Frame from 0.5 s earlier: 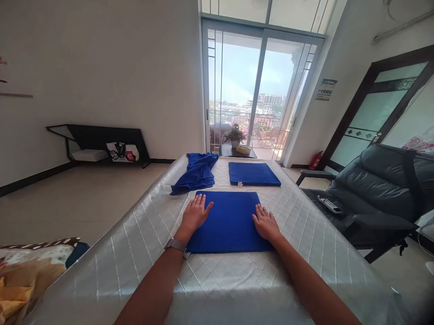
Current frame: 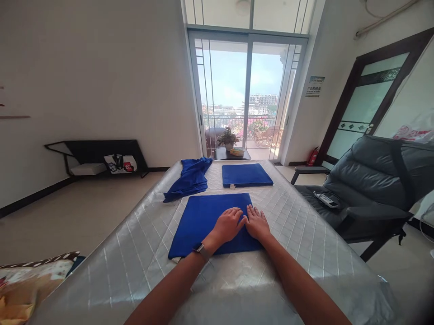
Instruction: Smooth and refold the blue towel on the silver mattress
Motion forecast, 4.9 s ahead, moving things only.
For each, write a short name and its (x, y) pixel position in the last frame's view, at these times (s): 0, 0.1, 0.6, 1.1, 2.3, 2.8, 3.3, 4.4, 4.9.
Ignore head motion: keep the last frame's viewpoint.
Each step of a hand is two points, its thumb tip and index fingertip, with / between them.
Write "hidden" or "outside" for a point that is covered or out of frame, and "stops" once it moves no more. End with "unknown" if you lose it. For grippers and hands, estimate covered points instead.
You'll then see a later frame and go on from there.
left hand: (246, 219)/(245, 214) (253, 220)/(250, 210) (210, 224)/(205, 213) (199, 225)/(192, 215) (224, 243)/(220, 226) (195, 248)/(186, 230) (196, 247)/(186, 231) (249, 221)/(244, 209) (203, 218)/(192, 208)
right hand: (245, 217)/(247, 207) (246, 218)/(246, 208) (244, 216)/(247, 206) (245, 218)/(247, 206) (246, 234)/(249, 220) (247, 234)/(250, 220) (242, 219)/(246, 209) (244, 216)/(247, 206) unknown

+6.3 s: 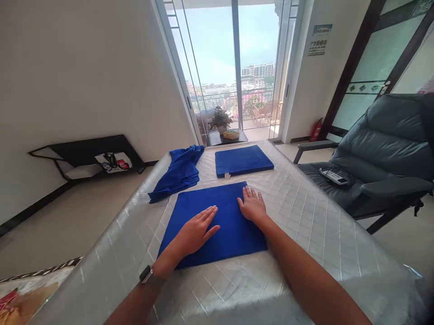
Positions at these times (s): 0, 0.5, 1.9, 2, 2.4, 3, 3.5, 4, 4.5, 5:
left hand: (218, 226)/(220, 208) (249, 198)/(244, 189) (189, 203)/(183, 197) (189, 203)/(182, 197) (201, 198)/(197, 189) (253, 184)/(247, 180) (222, 191)/(218, 184) (199, 194)/(193, 188) unknown
right hand: (239, 197)/(244, 188) (242, 201)/(243, 188) (240, 189)/(245, 180) (240, 189)/(244, 180) (240, 190)/(243, 182) (238, 198)/(240, 182) (241, 190)/(243, 181) (241, 190)/(243, 182) unknown

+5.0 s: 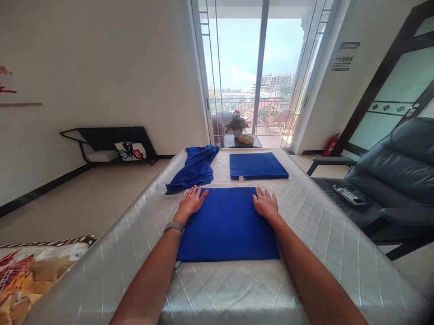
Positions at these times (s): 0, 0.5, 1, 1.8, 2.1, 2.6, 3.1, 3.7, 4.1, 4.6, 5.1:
left hand: (207, 192)/(200, 187) (206, 191)/(198, 187) (204, 191)/(198, 184) (232, 204)/(233, 202) (204, 196)/(205, 197) (232, 202)/(235, 198) (197, 194)/(199, 196) (242, 210)/(240, 199) (212, 195)/(204, 189) (219, 196)/(213, 188) (270, 186)/(266, 186)

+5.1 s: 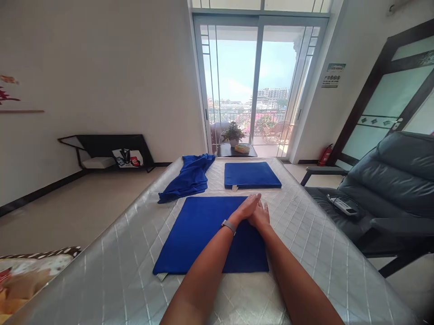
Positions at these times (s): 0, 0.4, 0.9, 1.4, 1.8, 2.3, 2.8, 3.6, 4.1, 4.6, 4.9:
left hand: (262, 195)/(259, 195) (258, 199)/(256, 196) (208, 203)/(202, 197) (204, 204)/(195, 197) (204, 204)/(196, 197) (204, 204)/(196, 197) (203, 204)/(195, 197) (246, 211)/(242, 198) (245, 208)/(237, 199) (203, 208)/(193, 199) (203, 207)/(195, 199)

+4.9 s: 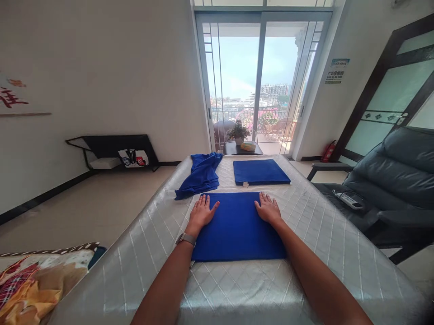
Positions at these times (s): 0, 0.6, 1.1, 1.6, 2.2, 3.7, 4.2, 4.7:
left hand: (218, 203)/(208, 197) (218, 203)/(208, 196) (223, 206)/(214, 196) (267, 211)/(261, 203) (212, 216)/(202, 207) (214, 215)/(203, 207) (222, 216)/(211, 206) (264, 231)/(256, 217)
right hand: (256, 202)/(261, 193) (258, 208)/(262, 198) (258, 210)/(262, 201) (260, 214)/(261, 202) (258, 210)/(263, 201) unknown

